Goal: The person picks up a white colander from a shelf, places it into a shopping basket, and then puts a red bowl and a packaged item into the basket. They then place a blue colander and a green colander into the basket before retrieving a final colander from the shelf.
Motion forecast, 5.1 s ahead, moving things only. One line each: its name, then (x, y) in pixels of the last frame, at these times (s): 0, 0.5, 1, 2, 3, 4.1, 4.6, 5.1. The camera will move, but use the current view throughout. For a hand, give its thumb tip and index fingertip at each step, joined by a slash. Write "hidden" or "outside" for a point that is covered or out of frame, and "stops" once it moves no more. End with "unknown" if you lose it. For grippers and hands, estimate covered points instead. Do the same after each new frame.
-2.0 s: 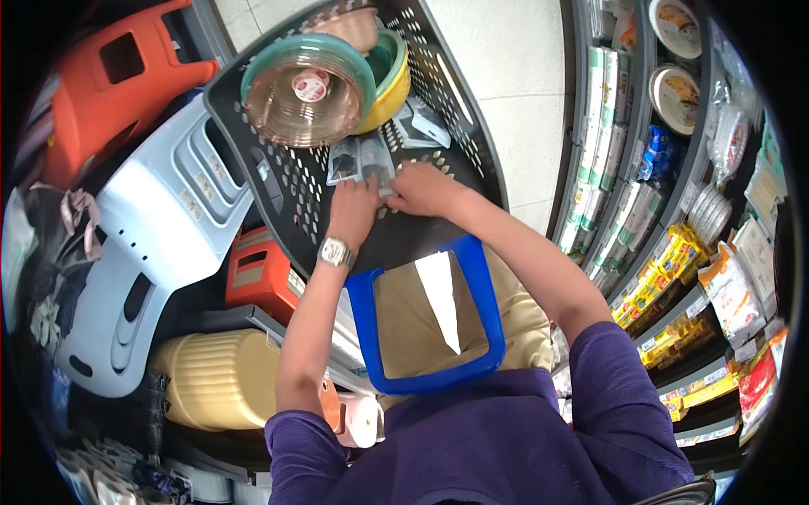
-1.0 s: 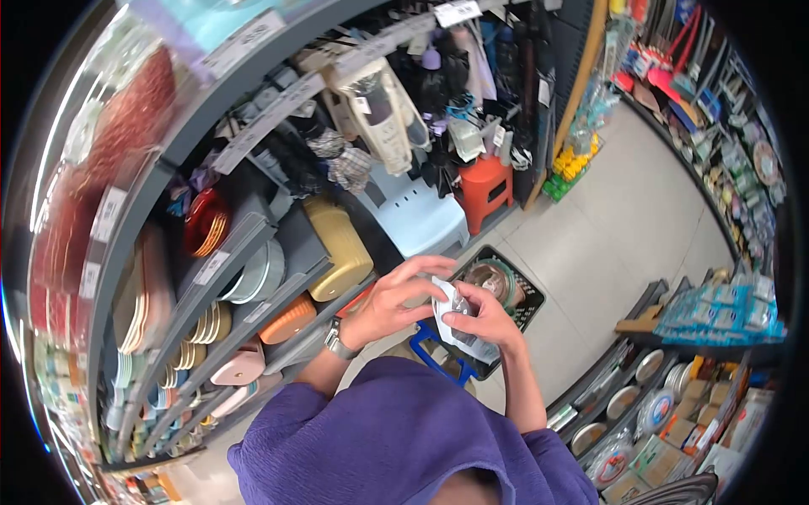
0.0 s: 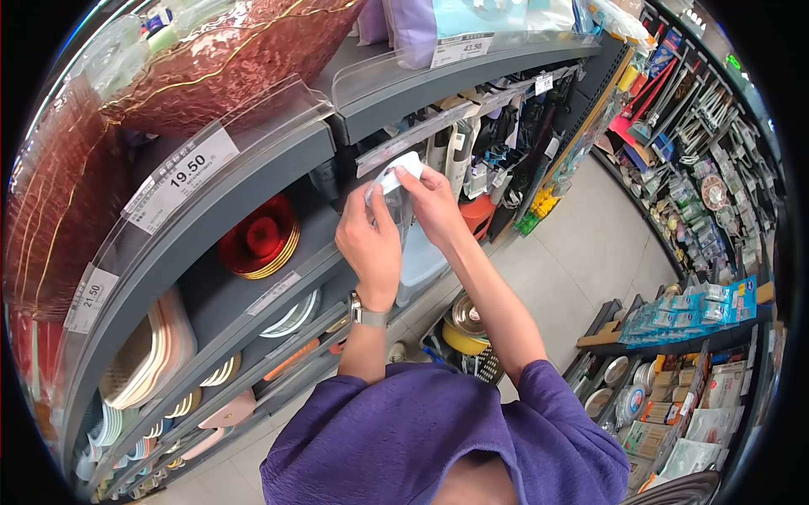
packaged folding umbrella with white hang tab: (398, 206) (384, 197) (374, 217) (339, 187) stops
packaged folding umbrella with white hang tab: (442, 341) (442, 341) (442, 341) (442, 341) (434, 345) (517, 330) (490, 322) (414, 250)
left hand: (380, 188)/(374, 189) (354, 165)/(348, 164) (355, 155)/(325, 141) (478, 359)/(472, 354) (436, 349)/(432, 346) (524, 328)/(535, 320) (503, 318)/(500, 316) (405, 197)/(400, 196)
right hand: (403, 170)/(393, 168) (383, 151)/(377, 145) (355, 141)/(357, 129) (510, 397)/(507, 398) (472, 361)/(471, 364) (524, 334)/(523, 327) (523, 311)/(516, 310) (423, 191)/(411, 194)

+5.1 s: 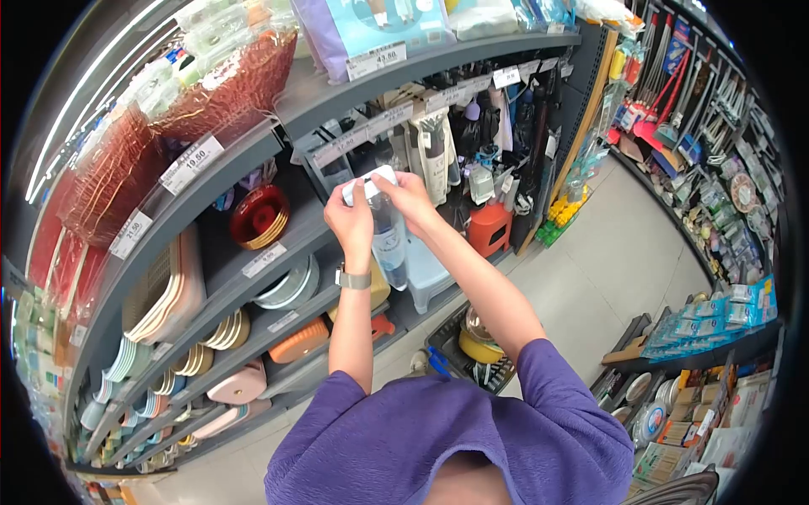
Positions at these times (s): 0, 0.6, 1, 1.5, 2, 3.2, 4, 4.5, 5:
packaged folding umbrella with white hang tab: (387, 235) (366, 194) (370, 208) (356, 199) (344, 190) stops
packaged folding umbrella with white hang tab: (481, 374) (481, 374) (481, 374) (481, 374) (481, 374) (481, 374) (481, 374) (484, 362) (512, 352)
left hand: (358, 182)/(359, 183) (331, 163)/(329, 160) (326, 148)/(323, 148) (338, 154)/(311, 153) (458, 321)/(457, 321) (472, 363)/(468, 362) (483, 366)/(480, 369) (479, 363)/(477, 365) (500, 359)/(507, 343)
right hand: (375, 178)/(369, 182) (352, 154)/(346, 153) (342, 148)/(340, 143) (350, 160)/(354, 150) (492, 346)/(493, 347) (491, 387)/(489, 381) (479, 379)/(481, 383) (485, 372)/(484, 375) (513, 357)/(512, 355)

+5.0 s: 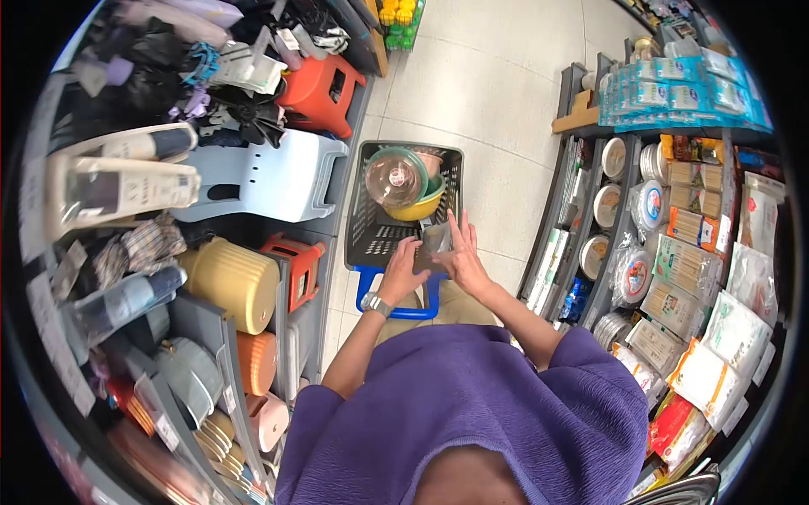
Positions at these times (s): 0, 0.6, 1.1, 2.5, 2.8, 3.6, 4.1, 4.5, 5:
packaged folding umbrella with white hang tab: (435, 244) (335, 303) (187, 325) (141, 309) stops
left hand: (426, 267)/(421, 243) (291, 328)/(290, 315) (128, 392)/(127, 379) (173, 363)/(155, 357) (366, 291)/(362, 288) (411, 240)/(408, 241) (399, 242)/(399, 239) stops
right hand: (439, 261)/(436, 258) (285, 331)/(260, 283) (118, 381)/(120, 373) (176, 343)/(171, 331) (431, 281)/(433, 279) (425, 232)/(426, 231) (416, 234)/(423, 237) (421, 242)/(422, 238) (427, 238)/(427, 238)

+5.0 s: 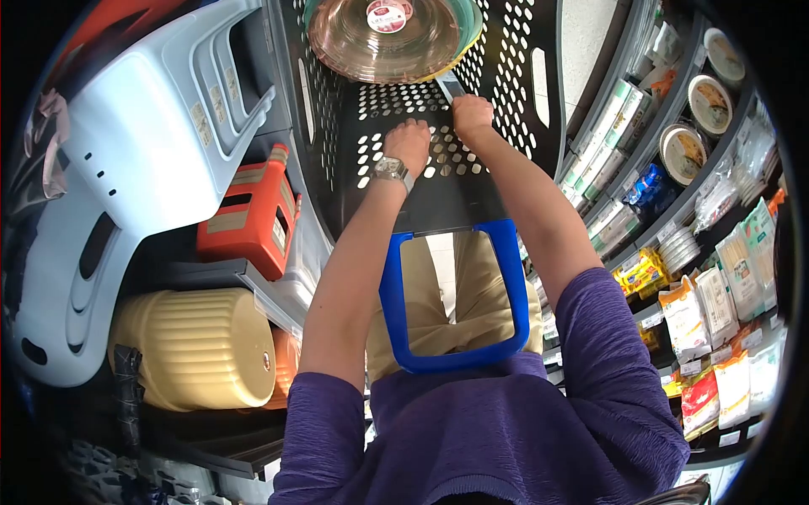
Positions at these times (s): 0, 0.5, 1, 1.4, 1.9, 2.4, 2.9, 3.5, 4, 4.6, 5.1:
packaged folding umbrella with white hang tab: (450, 87) (440, 95) (434, 112) (445, 212) outside outside outside outside outside outside outside
left hand: (418, 138)/(417, 133) (419, 134)/(421, 120) (434, 151)/(431, 149) (462, 310)/(472, 302) outside outside outside outside stops
right hand: (464, 114)/(462, 112) (463, 126)/(457, 124) (465, 158)/(458, 147) (511, 277)/(516, 268) outside unknown

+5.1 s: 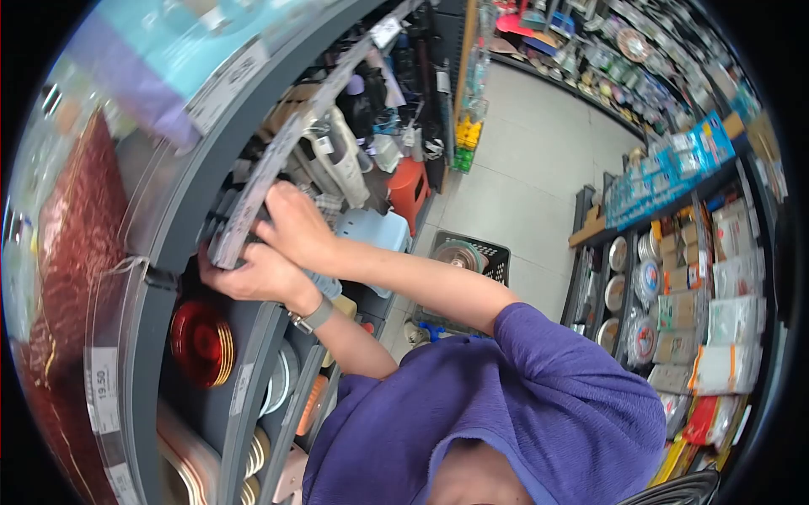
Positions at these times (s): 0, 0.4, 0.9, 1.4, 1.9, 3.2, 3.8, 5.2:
packaged folding umbrella with white hang tab: (250, 240) (260, 245) (259, 275) stops
left hand: (226, 234)/(210, 245) (283, 252)/(258, 258) (477, 307)/(474, 299) (461, 334)/(454, 329) (453, 336)/(445, 333) (452, 249)/(453, 243) (453, 247)/(452, 245) (447, 253)/(448, 250)
right hand: (257, 221)/(261, 200) (302, 250)/(309, 229) (496, 330)/(499, 329) (507, 340)/(508, 341) (528, 348)/(526, 355) (503, 292)/(506, 290) (470, 286)/(475, 287) (468, 284)/(469, 288)

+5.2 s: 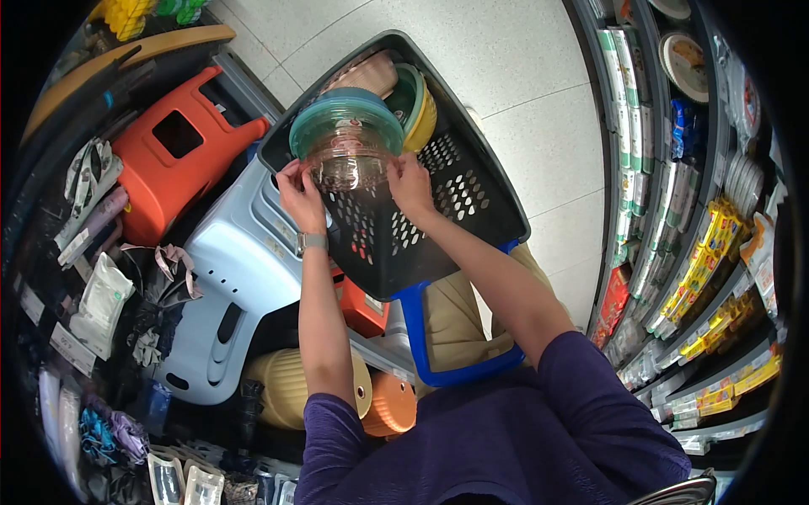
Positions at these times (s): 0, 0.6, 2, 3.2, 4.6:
clear pink plastic bowl: (348, 164) (366, 186) (394, 223) (391, 217) (380, 204)
stack of translucent teal bowls: (346, 122) (346, 122) (389, 182) (384, 184) (385, 170)
left hand: (306, 170)/(299, 166) (321, 204)/(315, 203) (349, 221)/(326, 208) (361, 228)/(342, 218) (340, 127)/(317, 99)
right hand: (391, 165)/(400, 164) (412, 200)/(419, 191) (438, 202)/(449, 181) (429, 199)/(431, 178) (420, 188)/(411, 168)

